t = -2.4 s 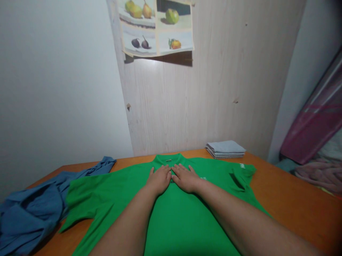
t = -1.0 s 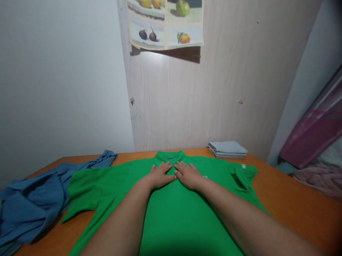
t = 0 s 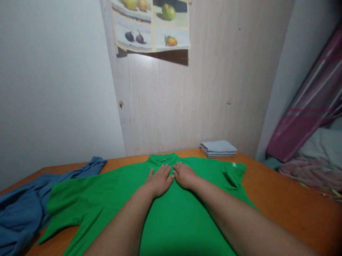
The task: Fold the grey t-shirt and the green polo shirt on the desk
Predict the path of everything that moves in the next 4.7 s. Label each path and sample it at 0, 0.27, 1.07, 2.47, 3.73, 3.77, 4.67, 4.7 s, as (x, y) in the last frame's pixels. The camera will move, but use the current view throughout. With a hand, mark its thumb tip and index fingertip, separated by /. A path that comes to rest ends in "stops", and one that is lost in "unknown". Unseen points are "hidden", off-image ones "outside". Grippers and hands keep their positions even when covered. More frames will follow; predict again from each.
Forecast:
green polo shirt: (168, 210) (168, 210) (168, 210) (180, 214) (188, 211) stops
right hand: (173, 172)/(172, 167) (175, 170)/(177, 164) (182, 170)/(184, 163) (235, 155)/(235, 160) (236, 160)/(241, 168) (235, 162)/(241, 169) (242, 172)/(248, 175) (241, 173)/(247, 174)

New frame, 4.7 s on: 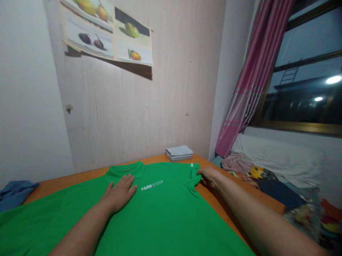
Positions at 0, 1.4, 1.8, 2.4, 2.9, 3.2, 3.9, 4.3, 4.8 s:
green polo shirt: (148, 217) (139, 221) (140, 222) (140, 224) (140, 225) (140, 224) (141, 225) (141, 227) (144, 226)
left hand: (136, 187)/(134, 178) (136, 188)/(134, 179) (137, 188)/(135, 179) (137, 187)/(135, 178) (137, 187)/(135, 178) (137, 188)/(135, 178) (137, 188)/(136, 179) (140, 186)/(141, 181) (143, 184)/(140, 187)
right hand: (195, 172)/(198, 173) (160, 167)/(166, 170) unknown

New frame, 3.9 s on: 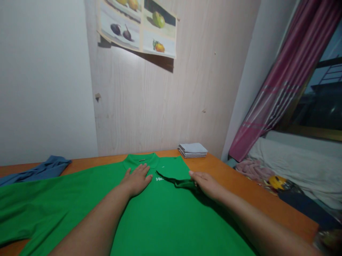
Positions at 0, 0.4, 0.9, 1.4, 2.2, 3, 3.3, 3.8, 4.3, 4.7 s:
green polo shirt: (155, 211) (155, 213) (159, 213) (159, 212) (160, 213) (162, 217) (164, 218) (164, 216) (160, 213) (160, 214)
left hand: (152, 177)/(150, 168) (154, 176)/(155, 171) (157, 175)/(154, 177) (160, 172)/(157, 171) (160, 175)/(160, 170) unknown
right hand: (190, 173)/(195, 185) (196, 172)/(195, 183) (197, 190)/(198, 190) (194, 191)/(193, 191) (195, 190)/(194, 191) (191, 191)/(194, 191) (193, 191)/(192, 189) (189, 185)/(190, 187) (192, 180)/(192, 184) (191, 181)/(192, 187)

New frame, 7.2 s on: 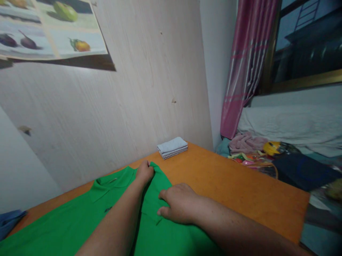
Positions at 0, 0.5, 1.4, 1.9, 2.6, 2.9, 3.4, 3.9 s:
green polo shirt: (143, 228) (141, 229) (141, 240) (140, 250) (137, 255) (133, 253) outside outside
left hand: (150, 168)/(151, 168) (150, 165)/(151, 161) (153, 173)/(150, 168) (163, 208)/(150, 188) (177, 244)/(174, 207) outside/(164, 223) outside/(116, 254) outside
right hand: (158, 215)/(161, 201) (158, 214)/(162, 201) (163, 186)/(165, 185) (171, 192)/(168, 188) (168, 185)/(168, 191) (168, 187)/(168, 193) (161, 205)/(162, 195) (163, 204)/(164, 195)

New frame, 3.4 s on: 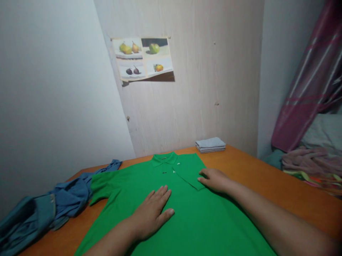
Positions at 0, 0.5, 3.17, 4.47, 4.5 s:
green polo shirt: (171, 203) (171, 203) hidden (164, 209) (164, 209)
left hand: (172, 213)/(172, 192) (141, 212)/(141, 197) unknown
right hand: (199, 180)/(199, 175) (200, 181)/(200, 177) (142, 193)/(151, 180) stops

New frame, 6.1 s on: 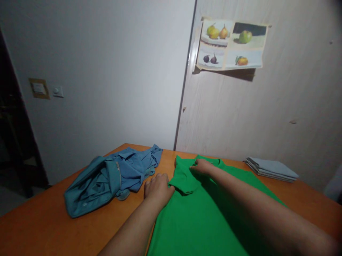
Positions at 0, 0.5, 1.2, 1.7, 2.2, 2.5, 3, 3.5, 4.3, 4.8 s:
left hand: (171, 186)/(167, 185) (170, 187)/(168, 185) (170, 186)/(171, 184) (169, 188)/(173, 184) (170, 189)/(174, 184) (177, 192)/(181, 189) (177, 195)/(179, 194) (180, 192)/(182, 190) (171, 183)/(172, 185) (175, 191)/(174, 186)
right hand: (192, 169)/(195, 169) (197, 168)/(201, 171) (190, 162)/(192, 164) (183, 158)/(185, 161) (182, 157)/(183, 157) (182, 159)/(184, 159) (186, 159)/(189, 162) (202, 171)/(202, 167) (206, 175)/(202, 169) (181, 181)/(184, 171)

